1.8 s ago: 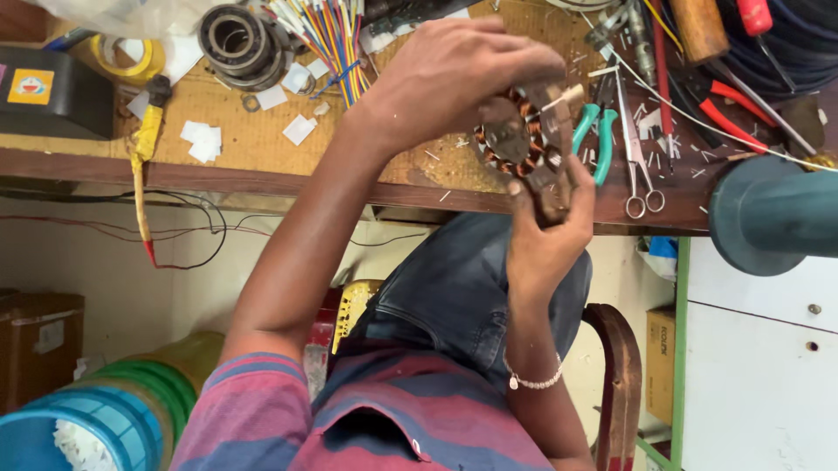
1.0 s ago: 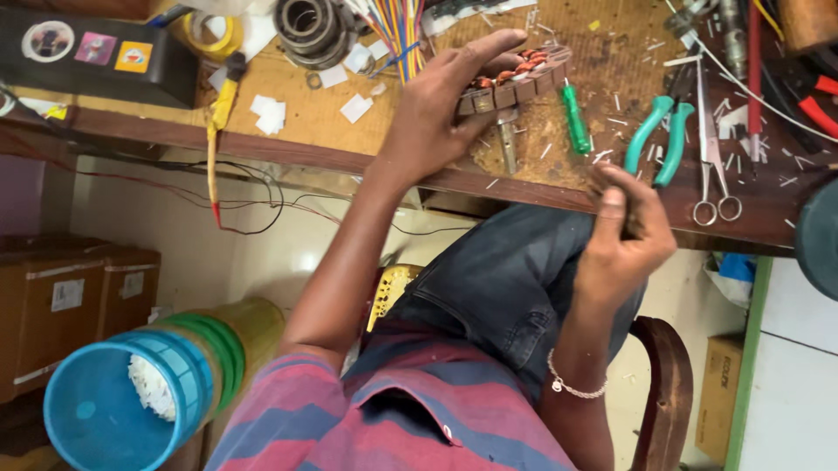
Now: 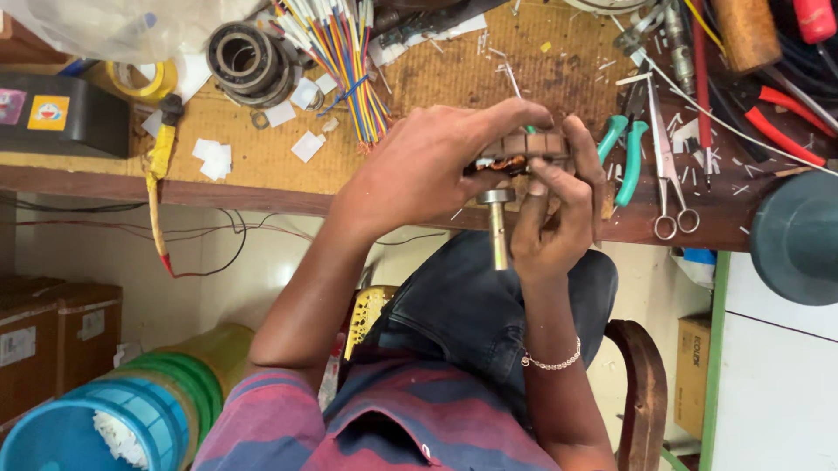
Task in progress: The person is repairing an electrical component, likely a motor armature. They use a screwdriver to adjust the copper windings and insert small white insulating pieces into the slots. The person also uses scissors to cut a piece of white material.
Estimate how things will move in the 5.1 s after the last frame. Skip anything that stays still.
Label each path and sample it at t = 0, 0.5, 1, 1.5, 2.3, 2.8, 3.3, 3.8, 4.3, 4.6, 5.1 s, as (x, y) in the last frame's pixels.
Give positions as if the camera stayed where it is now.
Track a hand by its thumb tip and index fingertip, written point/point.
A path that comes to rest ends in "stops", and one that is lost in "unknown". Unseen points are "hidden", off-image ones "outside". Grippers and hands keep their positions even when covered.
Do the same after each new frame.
green-handled screwdriver: (528, 124) (528, 124) (528, 124) (694, 165) (594, 244) (567, 226) (577, 243) (639, 243) (607, 227) (578, 251) (624, 77)
left hand: (503, 177)/(541, 105) (497, 162)/(507, 121) (500, 164)/(524, 115) (504, 171)/(539, 143) (498, 169)/(533, 138) (493, 179)/(534, 134) (493, 176)/(530, 135) (507, 182)/(521, 137) (504, 183)/(529, 135) (501, 181)/(526, 137) (472, 161)/(523, 130)
right hand: (541, 175)/(541, 163) (520, 185)/(511, 183) (550, 147)/(550, 90) (739, 180)/(751, 148) (580, 219)/(688, 229) (543, 203)/(618, 203) (551, 228)/(619, 231) (614, 225)/(693, 231) (576, 217)/(633, 212) (549, 231)/(585, 227) (599, 84)/(637, 48)

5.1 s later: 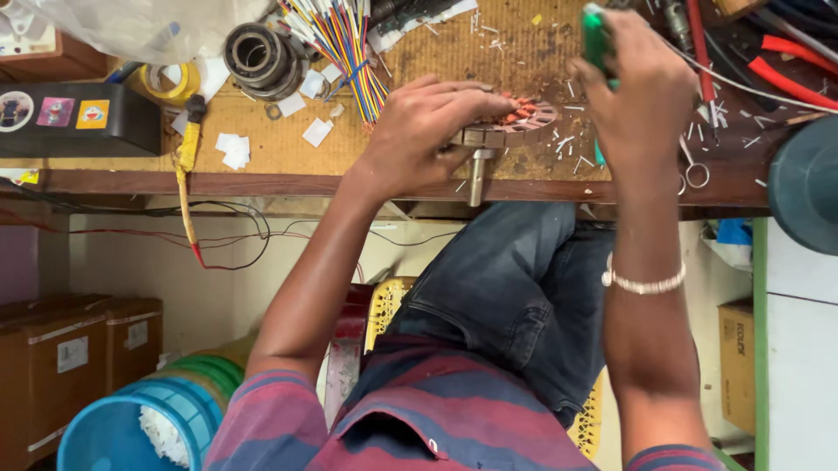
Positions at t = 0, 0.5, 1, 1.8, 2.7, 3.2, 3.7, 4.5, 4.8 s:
motor armature with copper windings and shaft: (498, 124) (495, 130) (499, 128) (506, 127) (511, 136) stops
green-handled screwdriver: (596, 46) (536, 66) stops
steel scissors: (689, 157) (689, 157) (689, 157) (689, 157) (689, 157) (689, 157) (689, 157) (699, 193) (615, 284)
small white insulating paper piece: hidden hidden hidden hidden hidden (252, 157) (311, 174) (472, 246) (557, 266)
left hand: (462, 138)/(504, 102) (489, 161)/(505, 86) (475, 151)/(496, 106) (493, 147)/(507, 106) (290, 199)/(241, 167) (312, 186)/(255, 151) (340, 211)/(299, 177) (460, 247)/(471, 236) (545, 257)/(553, 249)
right hand: (574, 56)/(603, 16) (519, 162)/(533, 101) (523, 151)/(513, 79) (519, 150)/(514, 81) (684, 204)/(673, 192) unknown

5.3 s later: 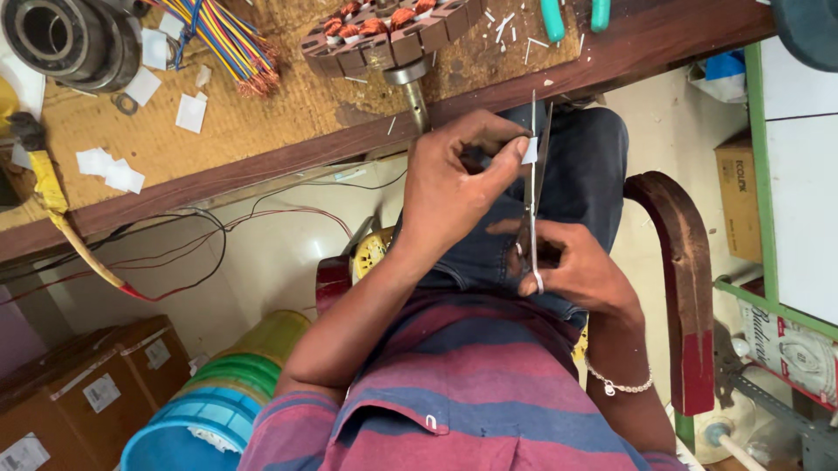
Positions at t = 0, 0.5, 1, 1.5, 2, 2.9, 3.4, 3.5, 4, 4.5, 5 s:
steel scissors: (533, 196) (541, 193) (608, 153) outside stops
small white insulating paper piece: (528, 150) (532, 150) (518, 153) (492, 176) (494, 176) (485, 162) (536, 159) (529, 169) (492, 184) (476, 195) (494, 174)
left hand: (520, 145)/(521, 142) (526, 144)/(528, 143) (503, 156)/(514, 135) (479, 175)/(487, 164) (483, 178)/(486, 166) (473, 175)/(470, 169) (515, 179)/(517, 155) (517, 179)/(518, 159) (483, 194)/(485, 179) (464, 200)/(464, 189) (479, 187)/(477, 179)
right hand: (516, 293)/(496, 235) (520, 286)/(502, 232) (580, 230)/(583, 183) (691, 4)/outside (498, 172)/(506, 157) (494, 162)/(495, 155) (538, 153)/(552, 135) (532, 157)/(545, 143) (496, 184)/(509, 179) (485, 197)/(495, 179) (502, 162)/(507, 157)

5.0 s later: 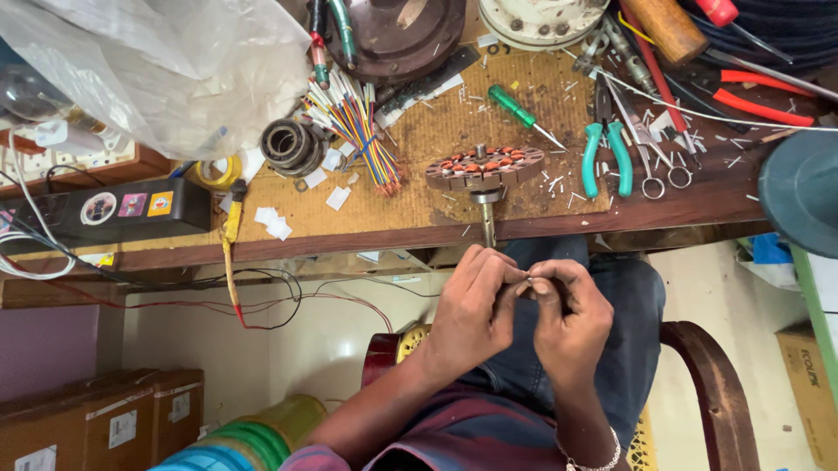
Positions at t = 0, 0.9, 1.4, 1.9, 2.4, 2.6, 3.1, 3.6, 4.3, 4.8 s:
small white insulating paper piece: (529, 280) (544, 326) (566, 252) (509, 192) (501, 188) (498, 193) (501, 167) (501, 172) (496, 174) (508, 191)
left hand: (518, 285)/(518, 277) (535, 336)/(530, 319) (475, 230)/(475, 182) (478, 180)/(484, 141) (491, 172)/(491, 132) (488, 172)/(486, 141) (492, 177)/(492, 143) (492, 181)/(490, 144) (486, 184)/(488, 154) (488, 199)/(481, 170)
right hand: (536, 275)/(540, 272) (551, 320)/(551, 320) (566, 247)/(578, 250) (510, 182)/(527, 183) (504, 188)/(521, 182) (504, 186)/(522, 183) (515, 168)/(518, 163) (517, 171)/(512, 163) (512, 171)/(511, 168) (522, 184)/(519, 181)

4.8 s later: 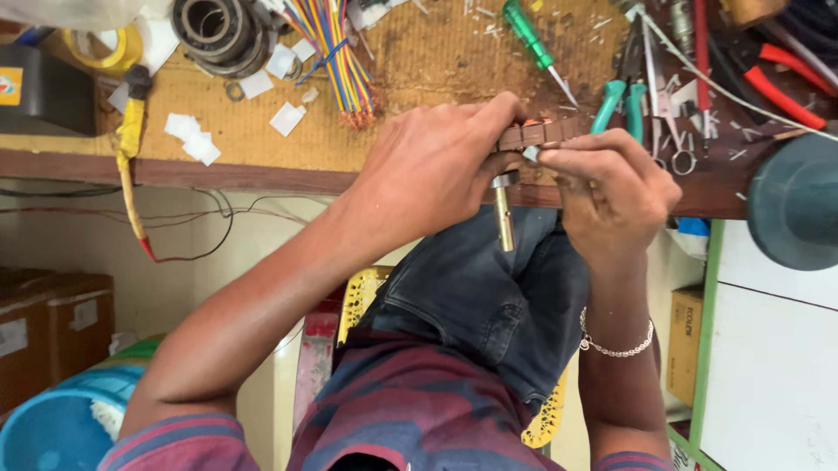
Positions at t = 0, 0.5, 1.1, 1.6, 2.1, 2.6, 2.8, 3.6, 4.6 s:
motor armature with copper windings and shaft: (524, 136) (546, 133) (561, 137) (507, 130) (522, 124) (539, 116) (535, 117) (520, 122) (499, 158)
small white insulating paper piece: (532, 153) (556, 150) (567, 157) (526, 149) (528, 144) (537, 132) (534, 130) (522, 135) (505, 167)
left hand: (504, 160)/(506, 118) (516, 158)/(509, 133) (525, 156)/(524, 135) (497, 149)/(505, 109) (504, 152)/(490, 121) (496, 145)/(500, 108) (498, 147)/(502, 103) (505, 179)/(494, 111) (503, 188)/(501, 116)
right hand: (552, 147)/(552, 145) (574, 149)/(578, 146) (587, 162)/(582, 156) (546, 145)/(554, 144) (547, 144)/(548, 143) (552, 141)/(552, 136) (542, 141)/(547, 135) (528, 140)/(529, 139) (504, 166)/(544, 110)

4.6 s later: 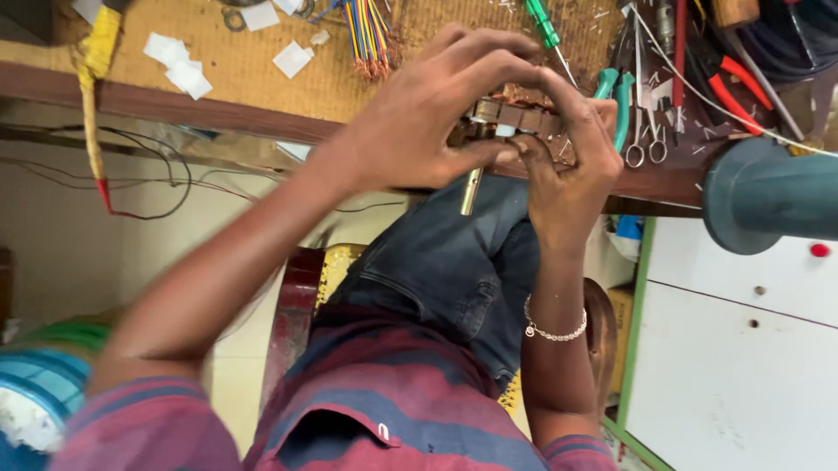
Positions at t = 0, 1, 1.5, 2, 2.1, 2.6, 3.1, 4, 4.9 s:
motor armature with copper windings and shaft: (508, 115) (499, 132) (497, 135) (498, 130) (497, 128) (497, 125) (493, 137) (521, 60) (517, 53)
small white insulating paper piece: (505, 131) (485, 129) (480, 143) (483, 151) (481, 151) (479, 149) hidden hidden hidden
left hand: (502, 151)/(515, 72) (496, 164)/(490, 111) (485, 173)/(489, 121) (479, 172)/(490, 130) (482, 171)/(492, 128) (484, 169)/(489, 126) (482, 173)/(481, 139) (508, 97)/(513, 46) (506, 98)/(511, 46)
right hand: (500, 134)/(545, 82) (492, 155)/(533, 112) (499, 151)/(523, 128) (499, 152)/(524, 130) (499, 150)/(523, 129) (497, 147)/(521, 129) (498, 166)/(520, 142) (533, 79)/(545, 48) (540, 73)/(548, 47)

